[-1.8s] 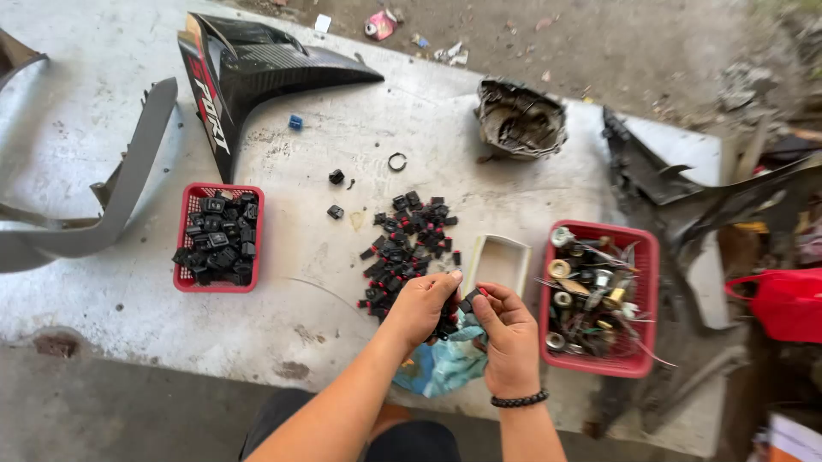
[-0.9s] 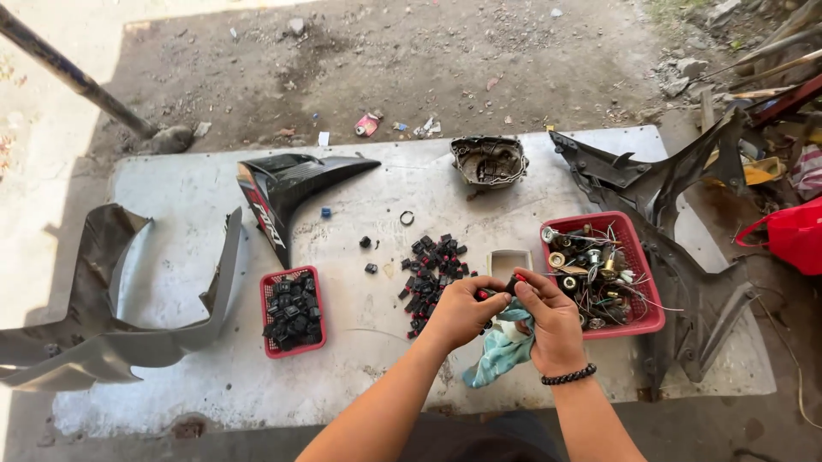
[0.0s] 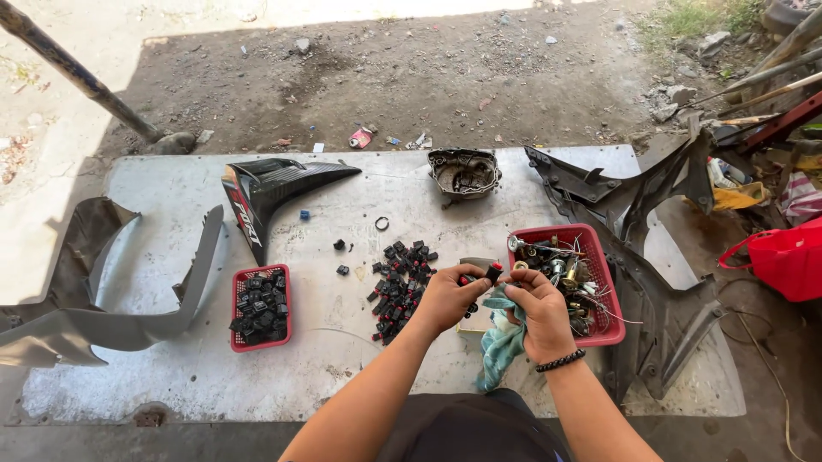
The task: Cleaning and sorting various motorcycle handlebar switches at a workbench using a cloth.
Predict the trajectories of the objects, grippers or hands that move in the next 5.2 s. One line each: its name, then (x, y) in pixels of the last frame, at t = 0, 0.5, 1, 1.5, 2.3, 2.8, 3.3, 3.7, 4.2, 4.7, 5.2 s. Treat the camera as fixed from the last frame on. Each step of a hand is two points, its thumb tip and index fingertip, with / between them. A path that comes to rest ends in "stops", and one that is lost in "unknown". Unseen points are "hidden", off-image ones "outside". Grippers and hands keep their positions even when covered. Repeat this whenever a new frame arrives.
light blue cloth: (500, 341) (509, 332) (506, 344) (497, 343) (498, 327) (484, 340) (479, 343) (484, 338) (477, 351) (485, 350) (486, 340)
handful of black and red switches: (467, 295) (466, 291) (464, 295) (458, 297) (451, 311) (454, 310) (451, 299) (464, 296) (453, 290) (460, 295) (468, 301)
black switch with red button: (495, 271) (494, 275) (488, 289) (478, 291) (478, 286) (483, 290) (473, 279) (488, 277) (492, 299) (475, 288) (458, 277)
left hand: (488, 285)/(487, 279) (485, 289)/(488, 284) (480, 301)/(478, 298) (473, 304)/(480, 291) (471, 299)/(473, 294) (475, 303)/(478, 299) (472, 292)/(471, 286) (483, 285)/(484, 281) (469, 285)/(470, 282) (476, 293)/(475, 291) (485, 302)/(484, 301)
right hand: (512, 289)/(513, 273) (518, 281)/(517, 260) (499, 286)/(499, 274) (485, 287)/(488, 279) (522, 268)/(518, 271) (495, 289)/(488, 289) (487, 294)/(485, 291) (511, 283)/(502, 298) (504, 294)/(502, 302) (514, 289)/(510, 292) (497, 287)/(490, 284)

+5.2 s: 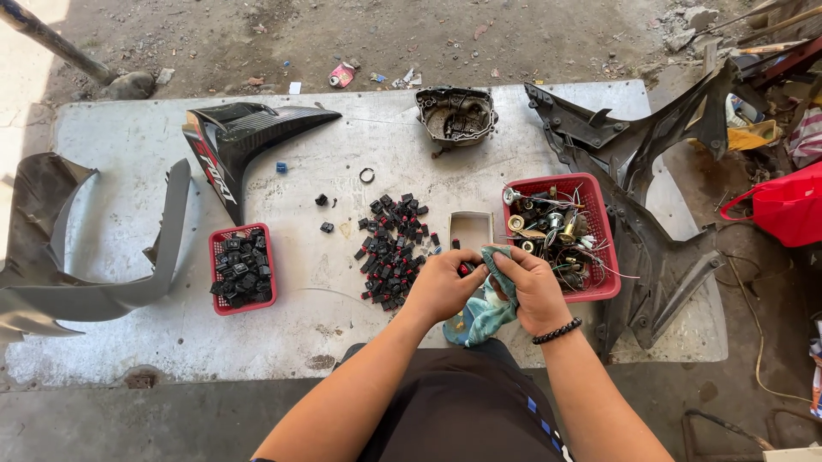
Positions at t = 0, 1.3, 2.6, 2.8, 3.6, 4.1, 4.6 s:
handful of black and red switches: (465, 269) (462, 275) (464, 272) (468, 268) (477, 267) (462, 262) (468, 292)
black switch with red button: hidden (492, 265) (489, 282) (496, 266) (506, 264) (500, 250) (470, 225)
left hand: (483, 271)/(482, 269) (479, 280)/(480, 276) (484, 278)/(482, 278) (487, 273)/(488, 272) (496, 272)/(496, 273) (481, 263)/(479, 265) (486, 241)/(484, 272)
right hand: (496, 253)/(489, 249) (510, 252)/(524, 251) (497, 252)/(491, 255) (510, 242)/(509, 256) (526, 231)/(504, 255) (521, 237)/(517, 262) (478, 266)/(478, 248)

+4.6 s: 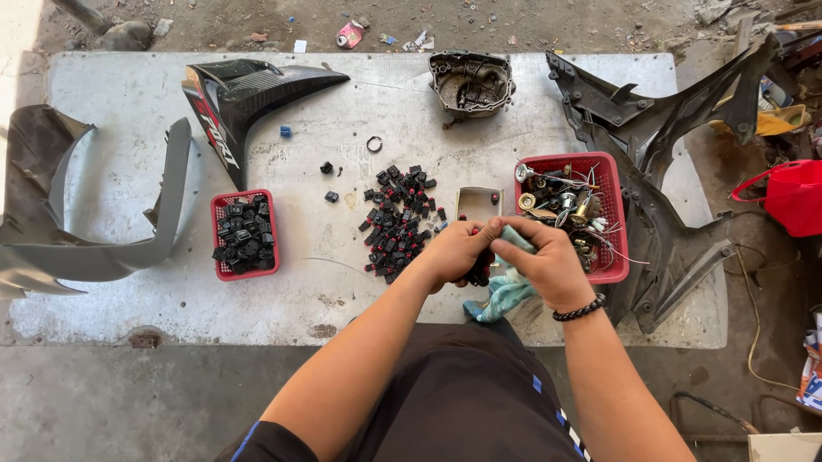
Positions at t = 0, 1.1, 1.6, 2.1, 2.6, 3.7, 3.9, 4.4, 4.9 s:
light blue cloth: (509, 289) (508, 274) (496, 288) (493, 286) (492, 281) (496, 283) (496, 280) (496, 280) (487, 288)
handful of black and red switches: (478, 269) (479, 275) (479, 276) (481, 274) (484, 263) (485, 269) (485, 270) (474, 263) (469, 248)
left hand: (500, 218)/(495, 249) (501, 238)/(497, 257) (502, 238)/(495, 259) (495, 245)/(500, 250) (494, 240)/(501, 244) (497, 240)/(501, 251) (496, 242)/(500, 250) (492, 233)/(488, 245) (474, 211)/(479, 220)
right hand: (490, 243)/(492, 224) (518, 226)/(521, 211) (505, 235)/(505, 238) (506, 229)/(504, 229) (503, 227)/(500, 228) (513, 228)/(510, 219) (514, 229)/(518, 225) (525, 225)/(535, 215) (474, 261)/(482, 246)

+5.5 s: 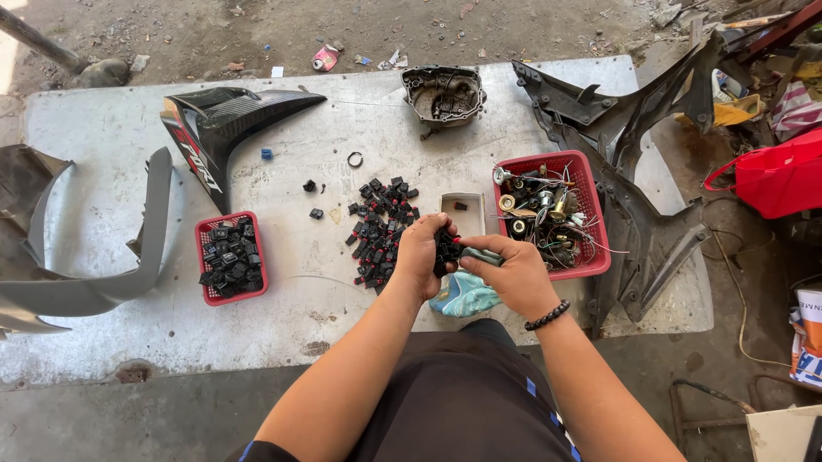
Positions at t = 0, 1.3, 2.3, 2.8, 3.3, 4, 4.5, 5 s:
light blue cloth: (465, 294) (482, 292) (478, 294) (482, 294) (485, 294) (501, 287) (493, 297) (489, 295)
handful of black and red switches: (446, 252) (473, 265) (469, 268) (470, 272) (472, 270) (471, 262) (472, 271) (467, 268)
left hand: (440, 213)/(443, 219) (479, 226)/(484, 242) (474, 227)/(477, 246) (474, 233)/(479, 251) (481, 236)/(484, 251) (471, 220)/(484, 238) (472, 218)/(493, 237) (464, 216)/(483, 241)
right hand: (462, 262)/(463, 243) (497, 227)/(488, 229) (486, 235)/(478, 229) (517, 223)/(497, 222) (516, 218)/(494, 232) (532, 218)/(524, 228) (477, 257)/(475, 244) (473, 270)/(477, 254)

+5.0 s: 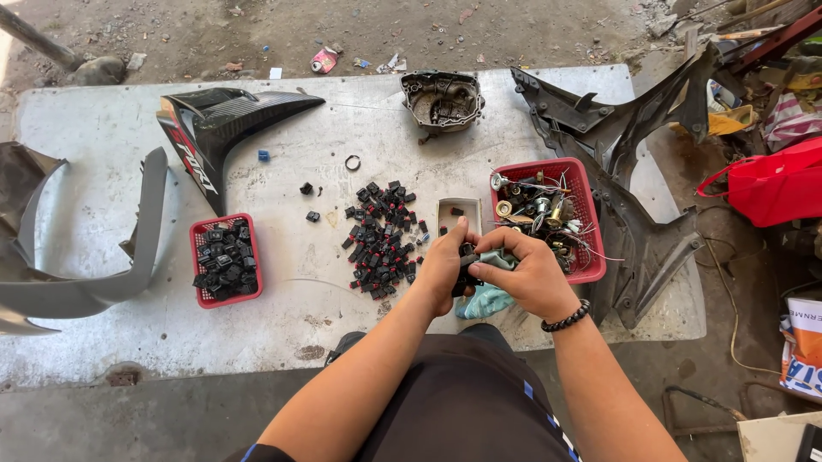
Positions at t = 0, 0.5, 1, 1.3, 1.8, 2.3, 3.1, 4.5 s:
light blue cloth: (488, 298) (492, 294) (491, 291) (496, 285) (502, 286) (507, 275) (499, 285) (490, 281)
handful of black and red switches: (466, 271) (467, 271) (475, 273) (471, 271) (474, 259) (479, 256) (479, 258) (469, 270)
black switch with red button: hidden (475, 254) (495, 227) (484, 225) (496, 235) (505, 236) (499, 244) (490, 217)
left hand: (463, 219)/(482, 244) (473, 225)/(479, 240) (489, 242)/(490, 226) (481, 237)/(485, 232) (498, 250)/(496, 256) (500, 250)/(499, 250) (500, 254)/(494, 255) (472, 233)/(477, 240)
right hand: (472, 273)/(476, 256) (484, 250)/(480, 241) (508, 232)/(503, 231) (526, 219)/(501, 217) (498, 238)/(503, 221) (539, 206)/(514, 214) (498, 223)/(510, 235) (513, 221)/(507, 225)

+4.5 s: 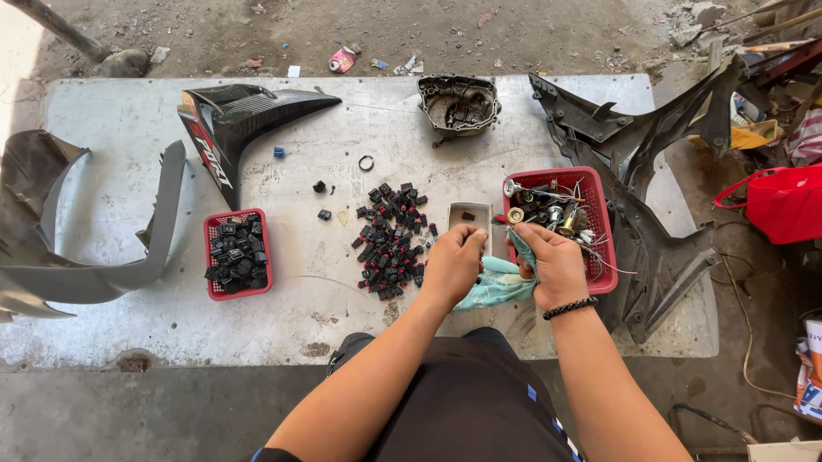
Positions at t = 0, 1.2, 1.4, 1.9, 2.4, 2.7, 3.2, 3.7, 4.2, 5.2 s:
light blue cloth: (498, 284) (506, 280) (505, 276) (500, 283) (497, 287) (498, 281) (495, 282) (492, 279) (494, 279) (494, 264)
black switch with red button: (501, 219) (456, 215) stops
black switch with red button: hidden (501, 240) (491, 247) (484, 246) (486, 246) (497, 242) (497, 261) (498, 261) (494, 254) hidden
left hand: (483, 235)/(487, 242) (503, 251)/(496, 250) (513, 257)/(503, 257) (502, 253)/(497, 255) (503, 258)/(495, 258) (501, 248)/(495, 249) (497, 250)/(495, 252) (485, 245)/(491, 249) (490, 249)/(489, 254) (491, 235)/(491, 240)
right hand: (525, 225)/(518, 229) (541, 217)/(525, 219) (516, 232)/(506, 224) (501, 236)/(495, 235) (500, 237)/(494, 241) (511, 229)/(509, 233) (507, 232)/(499, 236) (512, 224)/(499, 233) (502, 231)/(499, 230) (504, 223)/(496, 228)

